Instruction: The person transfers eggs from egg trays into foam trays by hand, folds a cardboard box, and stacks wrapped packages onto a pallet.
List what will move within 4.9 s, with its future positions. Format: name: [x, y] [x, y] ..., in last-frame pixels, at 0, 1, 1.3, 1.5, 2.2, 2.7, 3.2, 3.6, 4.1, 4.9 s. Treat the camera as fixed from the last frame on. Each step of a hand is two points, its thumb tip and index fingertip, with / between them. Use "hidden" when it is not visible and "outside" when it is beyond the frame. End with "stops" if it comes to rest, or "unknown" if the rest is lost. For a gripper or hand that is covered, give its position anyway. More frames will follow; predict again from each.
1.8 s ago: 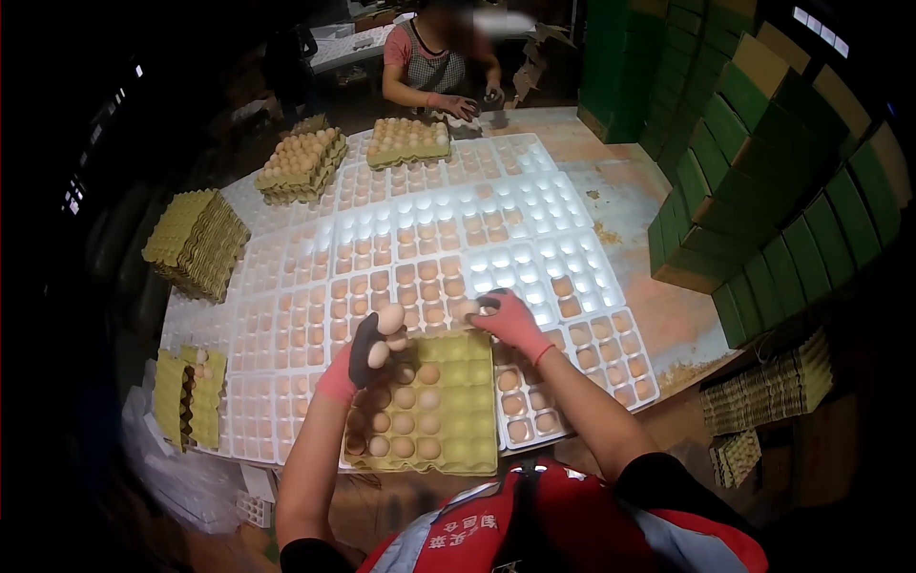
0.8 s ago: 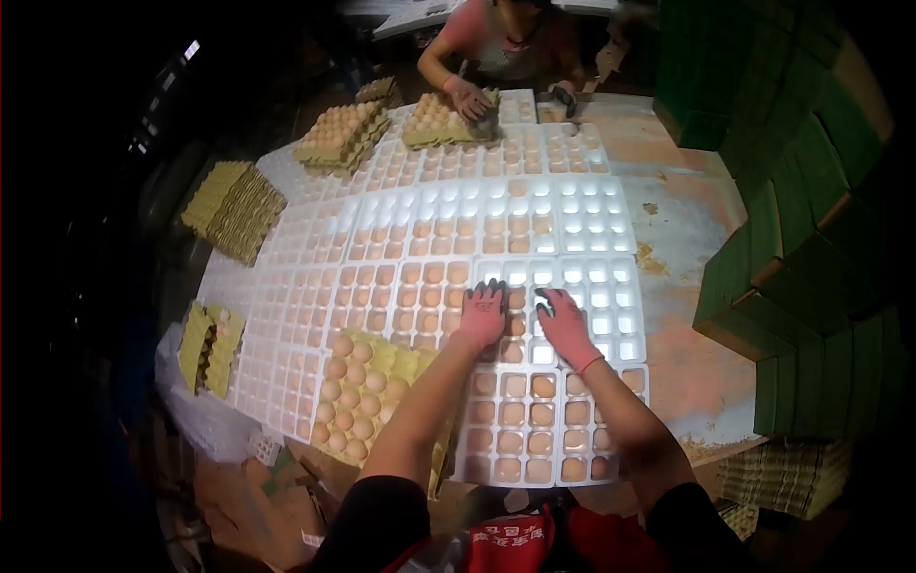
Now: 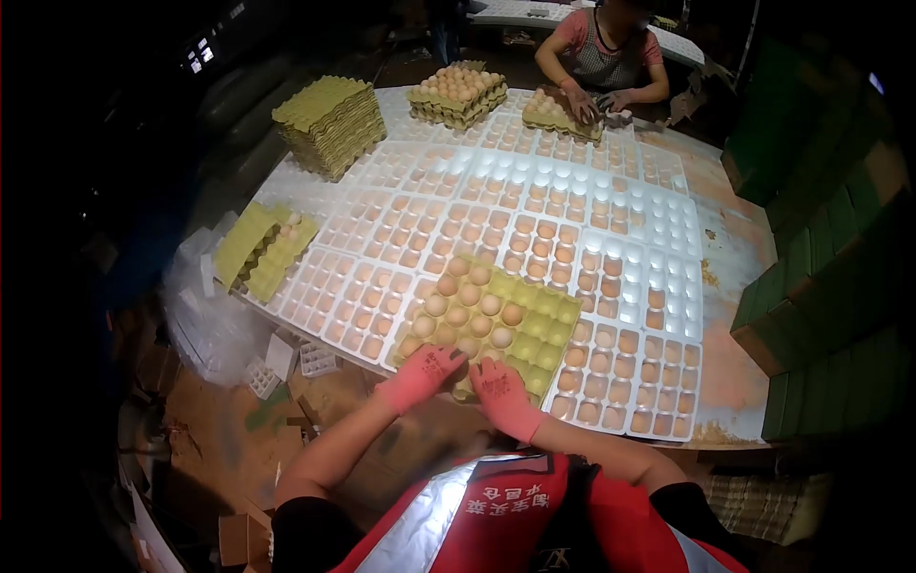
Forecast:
handful of eggs: hidden [502, 331] [640, 312] hidden hidden hidden hidden hidden hidden hidden
handful of eggs: hidden hidden [484, 323] [499, 312] hidden hidden hidden hidden hidden hidden
handful of eggs: hidden hidden hidden hidden hidden hidden hidden [415, 339] [413, 312] [516, 264]
left hand: [447, 384]/[460, 357] [478, 328]/[483, 320] [470, 333]/[486, 315] [492, 321]/[502, 300] [631, 260]/[634, 245] [621, 271]/[621, 255] [425, 375]/[436, 350] [421, 334]/[424, 328] [418, 309]/[425, 298] [524, 269]/[521, 274]
right hand: [473, 399]/[478, 372] [509, 338]/[521, 325] [633, 319]/[645, 303] [635, 299]/[639, 284] [683, 303]/[684, 294] [675, 300]/[673, 287] [512, 309]/[517, 294] [482, 303]/[496, 290] [488, 271]/[481, 261] [674, 217]/[679, 208]

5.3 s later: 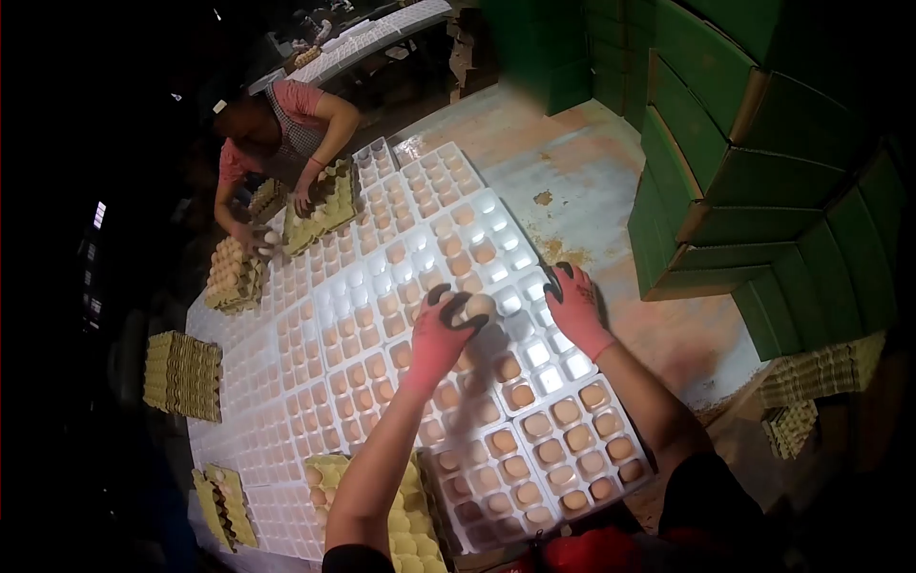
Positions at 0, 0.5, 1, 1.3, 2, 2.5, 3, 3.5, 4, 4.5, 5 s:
handful of eggs: [469, 307] [520, 235] hidden hidden hidden hidden hidden hidden hidden hidden hidden
handful of eggs: hidden hidden hidden hidden [306, 563] [303, 554] [324, 523] [393, 437] hidden hidden hidden
handful of eggs: hidden hidden hidden hidden [305, 486] [296, 504] [484, 314] hidden hidden hidden hidden
left hand: [473, 325]/[463, 300] [526, 248]/[519, 226] [550, 429]/[542, 404] [338, 570]/[322, 556] [308, 562]/[305, 552] [302, 557]/[300, 539] [323, 528]/[321, 518] [382, 434]/[388, 426] [507, 350]/[506, 326] [508, 446]/[502, 419] [331, 568]/[322, 558]
right hand: [545, 293]/[550, 269] [567, 346]/[572, 318] [565, 341]/[563, 320] [345, 505]/[330, 489] [309, 487]/[295, 473] [312, 509]/[305, 502] [474, 325]/[491, 305] [509, 329]/[496, 309] [617, 387]/[615, 360] [576, 414]/[562, 389] [418, 541]/[402, 514]

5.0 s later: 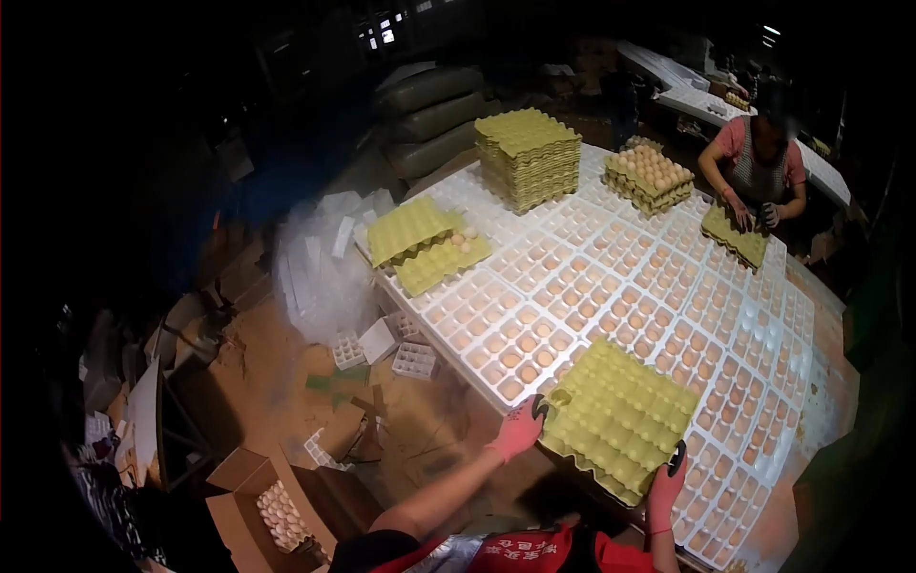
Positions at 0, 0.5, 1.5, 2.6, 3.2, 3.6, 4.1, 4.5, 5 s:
yellow pulp egg tray: [615, 417] [516, 309] [417, 236] [550, 300] stops
handful of eggs: hidden hidden hidden hidden hidden hidden [666, 177] [670, 196] [772, 443]
handful of eggs: hidden hidden hidden hidden hidden hidden [649, 167] [659, 169] [638, 243]
left hand: [541, 412]/[535, 395] [419, 331]/[415, 315] [373, 218]/[379, 217] [482, 287]/[486, 289] [600, 198]/[605, 195] [641, 177]/[652, 169] [654, 161]/[655, 161] [653, 168]/[659, 158] [647, 230]/[652, 247]
right hand: [663, 468]/[680, 443] [566, 343]/[572, 326] [389, 246]/[418, 247] [586, 320]/[602, 322] [652, 225]/[654, 223] [657, 183]/[658, 174] [667, 180]/[672, 175] [677, 187]/[669, 193] [770, 435]/[776, 444]

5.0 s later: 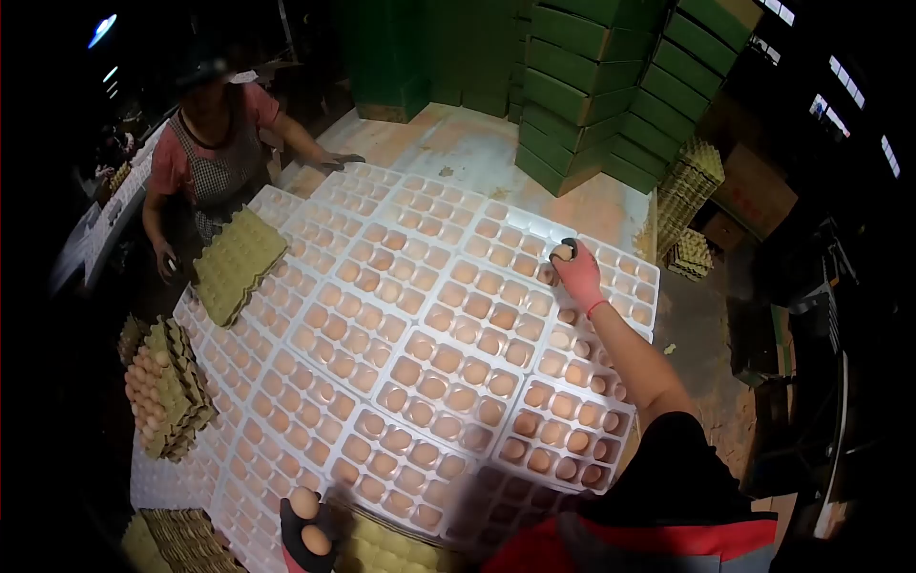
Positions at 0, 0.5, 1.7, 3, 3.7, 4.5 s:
handful of eggs: [309, 520] [448, 448] hidden hidden hidden hidden
left hand: [280, 502]/[306, 493] [457, 431]/[449, 423] [557, 251]/[550, 236] outside [736, 415]/[736, 397] [786, 254]/[784, 251]
right hand: [552, 259]/[560, 248] [563, 231]/[569, 217] [582, 252]/[580, 236] outside/[473, 565] [757, 414]/[749, 411] [779, 323]/[775, 326]

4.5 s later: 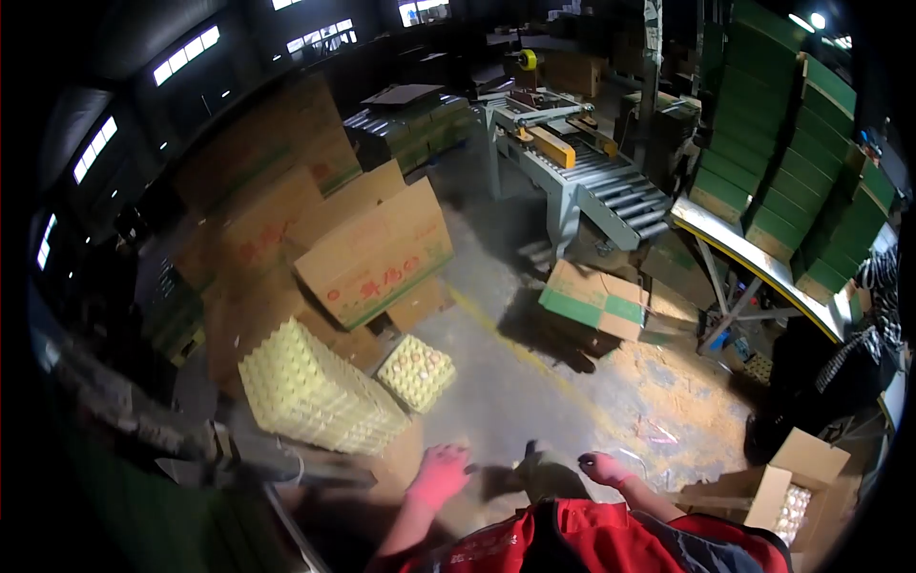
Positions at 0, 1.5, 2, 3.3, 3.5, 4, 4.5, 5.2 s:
brown cardboard box: hidden hidden hidden [269, 227] [269, 227] [269, 227] [268, 228] [251, 219]
left hand: [478, 469]/[470, 452] [393, 143]/[388, 143] [386, 105]/[385, 103] [310, 145]/[306, 150] [293, 153]/[289, 158] [254, 193]/[251, 199] [254, 217]/[254, 221] [219, 222]/[214, 225]
right hand: [580, 467]/[580, 462] [441, 136]/[440, 138] [443, 137]/[445, 140] [318, 152]/[320, 154] [295, 162]/[297, 164] [256, 201]/[259, 202] [244, 243]/[246, 246] [234, 183]/[237, 184]

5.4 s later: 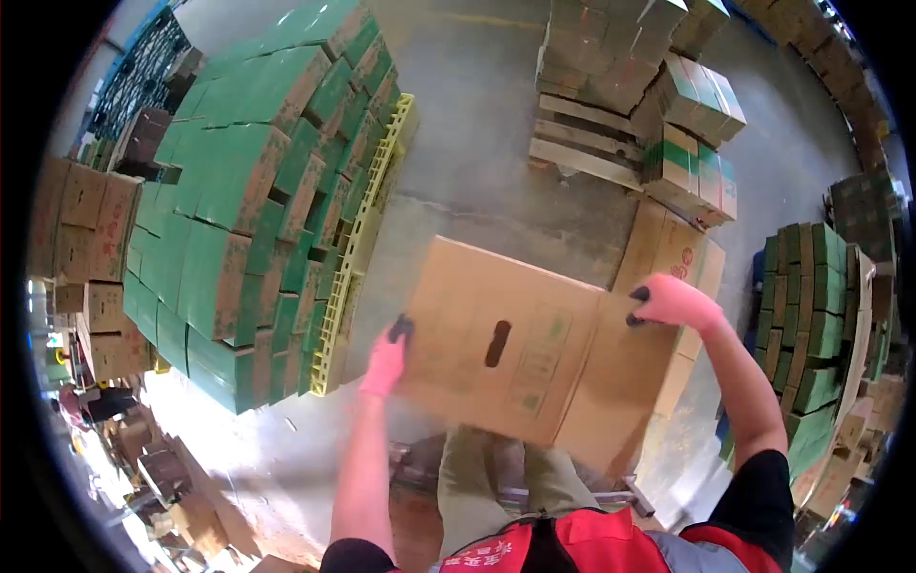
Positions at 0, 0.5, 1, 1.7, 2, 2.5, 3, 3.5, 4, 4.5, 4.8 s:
brown cardboard box: [522, 351] [528, 361] [561, 367] [539, 359] [541, 373] [549, 366] [630, 323] [622, 260] [616, 278] [740, 331] [617, 338]
strip of brown packing tape: hidden hidden hidden hidden hidden hidden hidden [428, 366] [81, 288] hidden hidden
left hand: [406, 344]/[389, 325] [421, 350]/[403, 326] [498, 327]/[492, 290] [459, 363]/[464, 338] [468, 384]/[470, 358] [459, 383]/[465, 375] [578, 402]/[607, 369] [96, 208]/[174, 118] unknown
right hand: [631, 316]/[634, 305] [442, 371]/[466, 337] [483, 380]/[498, 353] [495, 367]/[509, 344] [496, 385]/[507, 362] [507, 378]/[519, 353] [629, 527]/[706, 476] outside/[795, 546] [838, 429]/[837, 419] unknown

